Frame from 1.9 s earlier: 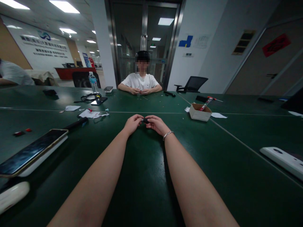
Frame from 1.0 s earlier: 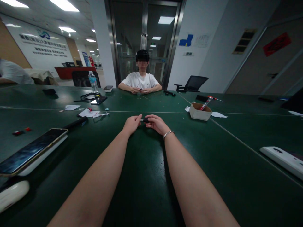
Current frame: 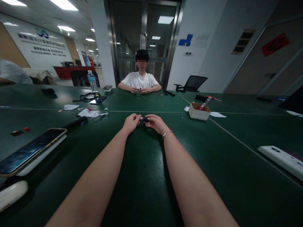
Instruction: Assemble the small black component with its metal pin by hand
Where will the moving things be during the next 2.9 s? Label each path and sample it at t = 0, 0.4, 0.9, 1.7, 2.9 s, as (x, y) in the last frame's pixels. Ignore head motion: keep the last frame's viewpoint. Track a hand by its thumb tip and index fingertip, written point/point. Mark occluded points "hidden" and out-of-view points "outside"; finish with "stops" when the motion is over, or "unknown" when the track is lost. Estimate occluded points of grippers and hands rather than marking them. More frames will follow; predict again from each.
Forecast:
left hand: (140, 115)/(139, 120) (140, 115)/(139, 120) (138, 114)/(138, 121) (141, 117)/(140, 119) (105, 131)/(105, 123)

